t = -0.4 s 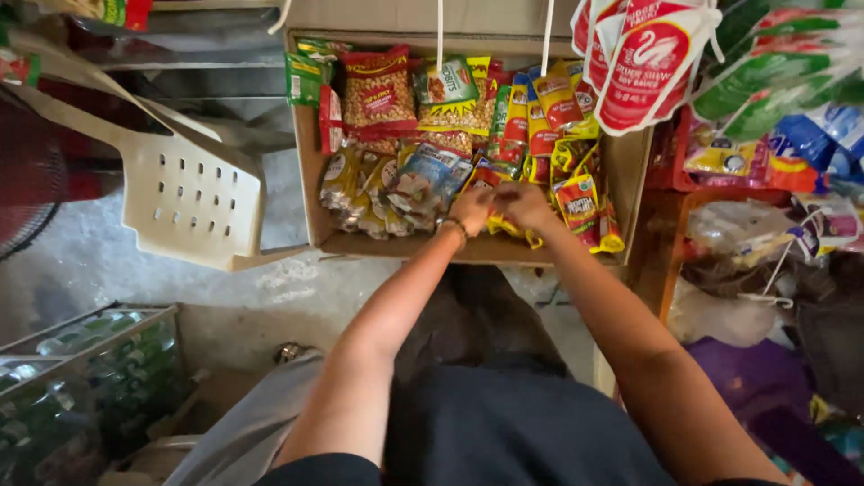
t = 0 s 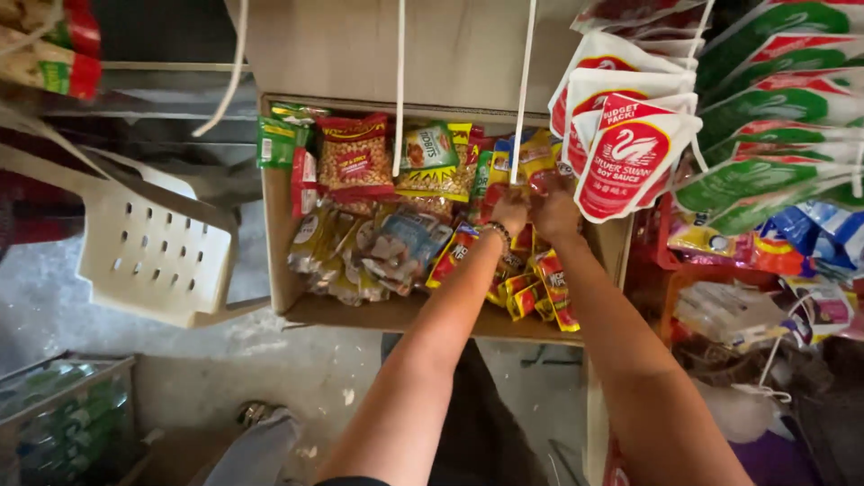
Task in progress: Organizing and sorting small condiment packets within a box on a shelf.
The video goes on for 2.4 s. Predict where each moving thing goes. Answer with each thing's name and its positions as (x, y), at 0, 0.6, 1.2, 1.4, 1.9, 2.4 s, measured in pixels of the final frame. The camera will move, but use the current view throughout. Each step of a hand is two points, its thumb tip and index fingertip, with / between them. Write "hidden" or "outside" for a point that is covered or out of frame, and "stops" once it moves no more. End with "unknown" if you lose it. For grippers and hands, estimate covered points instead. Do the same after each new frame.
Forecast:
yellow and red Mang Tomas sauce packet: (539, 165) (518, 177) (439, 272) (351, 324) (134, 251) (105, 208)
left hand: (526, 195)/(527, 189) (528, 199)/(527, 198) (439, 263)/(445, 248) (333, 272)/(324, 256) (98, 192)/(118, 189) outside
right hand: (532, 197)/(542, 178) (535, 187)/(543, 182) (456, 276)/(449, 263) (378, 333)/(372, 312) (181, 266)/(188, 245) (142, 216)/(154, 193)

